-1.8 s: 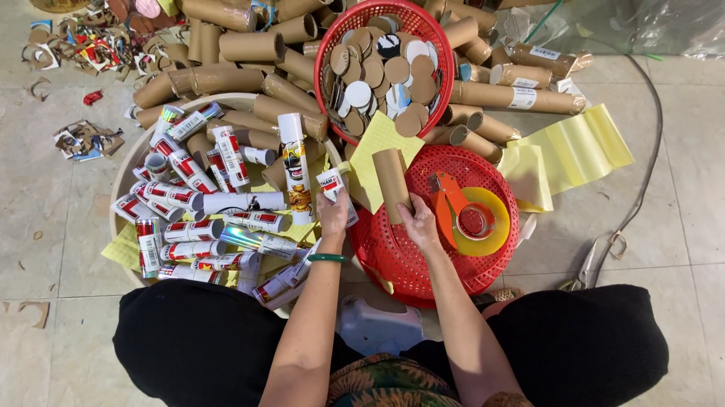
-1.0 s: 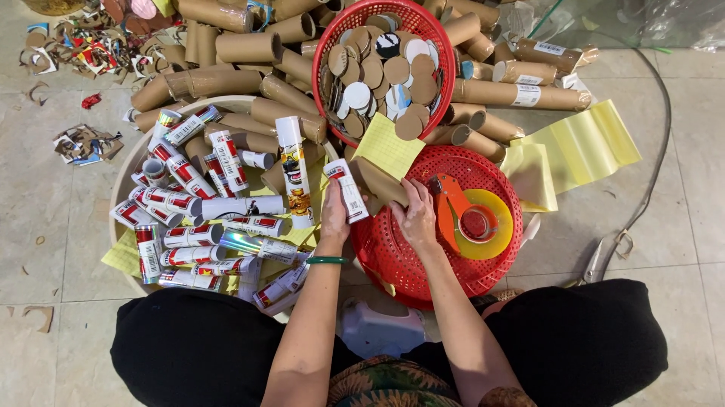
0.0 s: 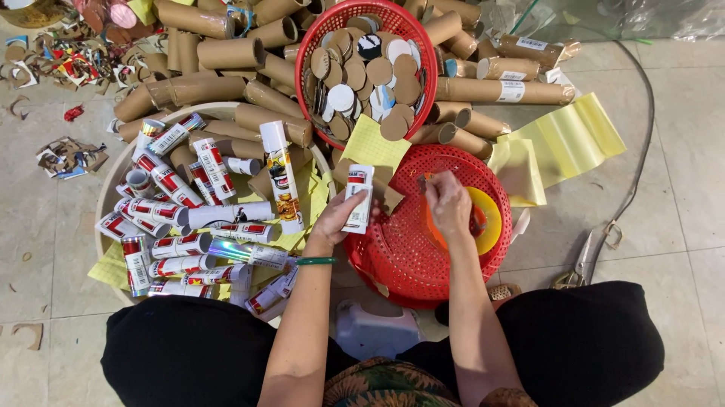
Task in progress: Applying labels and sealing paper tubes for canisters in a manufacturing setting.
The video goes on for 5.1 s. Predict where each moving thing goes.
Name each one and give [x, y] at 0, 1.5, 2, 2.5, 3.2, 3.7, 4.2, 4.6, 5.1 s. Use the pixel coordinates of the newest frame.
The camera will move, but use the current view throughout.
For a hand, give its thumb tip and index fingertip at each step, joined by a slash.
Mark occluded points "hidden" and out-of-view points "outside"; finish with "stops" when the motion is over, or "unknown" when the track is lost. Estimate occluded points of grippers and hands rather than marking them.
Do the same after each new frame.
roll of red flag stickers: [358, 199] [329, 193] [327, 200] [322, 201] [311, 214] stops
white barcode label: [358, 206] [412, 177] [408, 184] [390, 175] [360, 176] [362, 177] [405, 177] [392, 173] [434, 164]
left hand: [367, 194]/[370, 191] [341, 183]/[328, 185] [313, 186]/[313, 201] [315, 188]/[311, 204] [365, 177]/[363, 171] [368, 178]/[371, 175] [384, 189]/[385, 181] [367, 182]/[370, 183] [313, 169]/[323, 163]
right hand: [431, 185]/[435, 184] [433, 178]/[429, 174] [426, 180]/[424, 175] [411, 180]/[408, 174] [387, 188]/[384, 188] [387, 189]/[384, 189] [391, 187]/[389, 186] [400, 187]/[400, 187] [457, 172]/[455, 170]

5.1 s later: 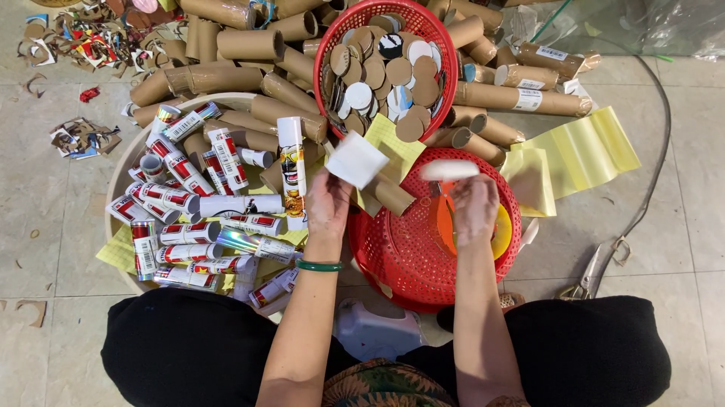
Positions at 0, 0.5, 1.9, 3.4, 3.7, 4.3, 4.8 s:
brown cardboard tube: [383, 189] [383, 185] [394, 179] [458, 177] [427, 171] [396, 182] [401, 185]
white barcode label: [449, 171] [413, 162] [418, 183] [462, 173] [455, 174] [390, 185] [398, 190]
left hand: [327, 167]/[338, 162] [368, 178]/[375, 173] [377, 176]/[393, 169] [418, 199]/[408, 155] [406, 198]/[386, 155] [370, 173]/[383, 162] [377, 176]/[392, 166]
right hand: [471, 180]/[469, 178] [412, 190]/[419, 166] [431, 185]/[447, 157] [460, 184]/[460, 161] [485, 176]/[490, 177] [422, 187]/[417, 172] [420, 190]/[421, 185]

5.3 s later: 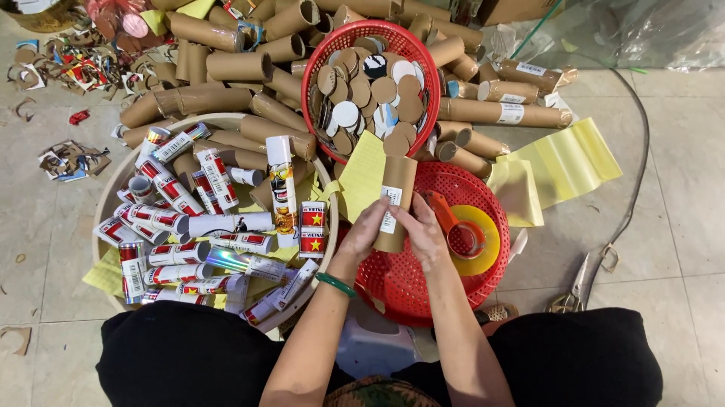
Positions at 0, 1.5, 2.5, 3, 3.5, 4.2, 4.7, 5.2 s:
brown cardboard tube: [394, 203] [393, 203] [393, 203] [393, 203] [412, 198] [432, 205] [431, 208] [408, 194]
roll of red flag stickers: [313, 228] [359, 201] [357, 204] [327, 205] [361, 219] [367, 220] [373, 205] [380, 210]
yellow paper sheet: [366, 172] [366, 172] [366, 172] [366, 172] [366, 172] [366, 172] [366, 172] [462, 191]
left hand: [374, 191]/[397, 197] [352, 202]/[347, 184] [348, 194]/[344, 181] [335, 198]/[333, 196] [363, 209]/[362, 203] [362, 206]/[368, 208] [365, 197]/[370, 191] [363, 197]/[382, 189]
right hand: [393, 209]/[395, 192] [368, 207]/[377, 184] [366, 211]/[371, 188] [360, 219]/[367, 197] [403, 217]/[402, 197] [408, 232]/[412, 204] [411, 237]/[417, 208] [444, 199]/[459, 190]

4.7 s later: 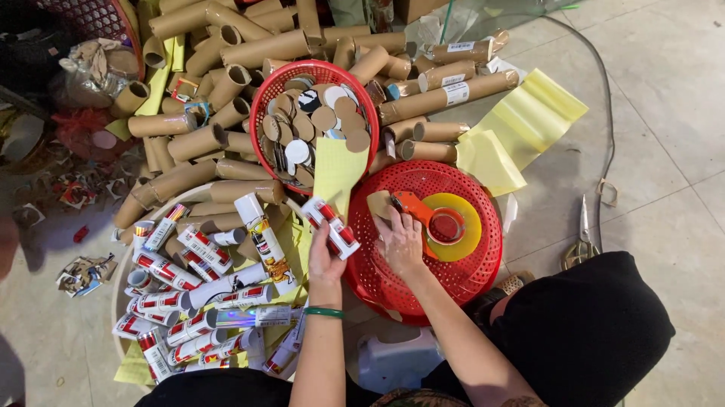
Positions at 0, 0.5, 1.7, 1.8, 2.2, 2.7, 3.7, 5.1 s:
brown cardboard tube: [383, 213] [357, 209] stops
roll of red flag stickers: [331, 227] [317, 235] [381, 188] [399, 193] [408, 218] hidden hidden hidden
yellow paper sheet: [338, 173] [369, 192] [405, 186] [396, 195] [410, 199] [413, 210] [395, 200] [348, 208]
left hand: [324, 222]/[329, 214] [301, 228]/[320, 213] [386, 194]/[363, 166] [403, 204]/[385, 171] [415, 227]/[412, 213] [409, 221]/[402, 217] [400, 215]/[398, 214] [356, 203]/[353, 194]
right hand: [380, 245]/[376, 216] [392, 200]/[410, 186] [436, 230]/[433, 218] [431, 236]/[431, 228] [414, 233]/[412, 227] [411, 213]/[416, 202] [402, 217]/[407, 202] [361, 254]/[359, 213]

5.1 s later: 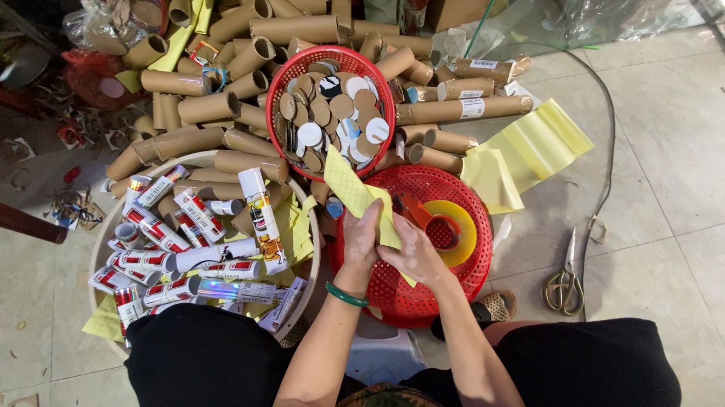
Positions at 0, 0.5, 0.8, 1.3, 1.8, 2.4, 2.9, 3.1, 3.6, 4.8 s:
brown cardboard tube: [380, 207] [380, 207] [380, 207] [380, 207] [380, 207] [380, 207] [371, 221] [382, 223] [387, 232] [396, 220]
yellow paper sheet: [365, 203] [372, 203] [407, 222] [395, 241] [384, 250] [355, 223] [331, 225] [330, 217] [363, 244] [431, 178]
left hand: [380, 201]/[377, 191] [395, 220]/[391, 199] [400, 246]/[396, 220] [388, 259]/[390, 233] [381, 275]/[381, 238] [358, 244]/[350, 222] [335, 213]/[332, 197] [342, 215]/[338, 195] [382, 239]/[381, 222] [400, 234]/[385, 190]
right hand: [379, 252]/[384, 211] [395, 238]/[388, 236] [431, 219]/[420, 215] [411, 242]/[400, 231] [402, 244]/[406, 239] [380, 226]/[383, 209] [386, 226]/[378, 214] [400, 230]/[391, 204] [392, 220]/[384, 198] [402, 206]/[407, 192]

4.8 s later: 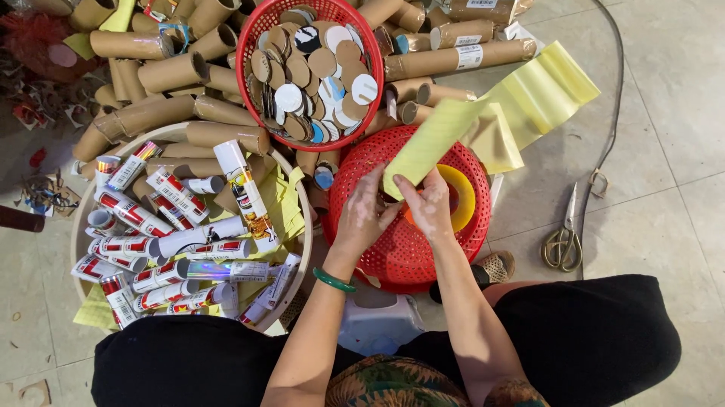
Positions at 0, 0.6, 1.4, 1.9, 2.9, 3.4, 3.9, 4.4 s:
brown cardboard tube: [391, 194] [389, 203] [381, 192] [375, 182] [381, 179] [373, 203] [384, 197] [373, 189]
yellow paper sheet: [428, 147] [404, 155] [404, 175] [390, 173] [381, 178] [372, 200] [382, 194] [373, 184]
orange tape dispenser with yellow tape: [450, 198] [450, 198] [450, 198] [450, 198] [450, 198] [450, 198] [450, 198] [429, 202]
left hand: [397, 208]/[378, 162] [393, 205]/[384, 168] [400, 210]/[377, 165] [390, 193]/[371, 153] [367, 177]/[378, 154] [374, 199]/[376, 178] [379, 198]/[381, 178] [365, 182]/[376, 170]
right hand: [398, 179]/[402, 163] [390, 202]/[401, 158] [381, 203]/[391, 184] [375, 190]/[381, 164] [388, 173]/[389, 166] [387, 185]/[382, 184] [387, 182]/[393, 180] [388, 231]/[414, 183]

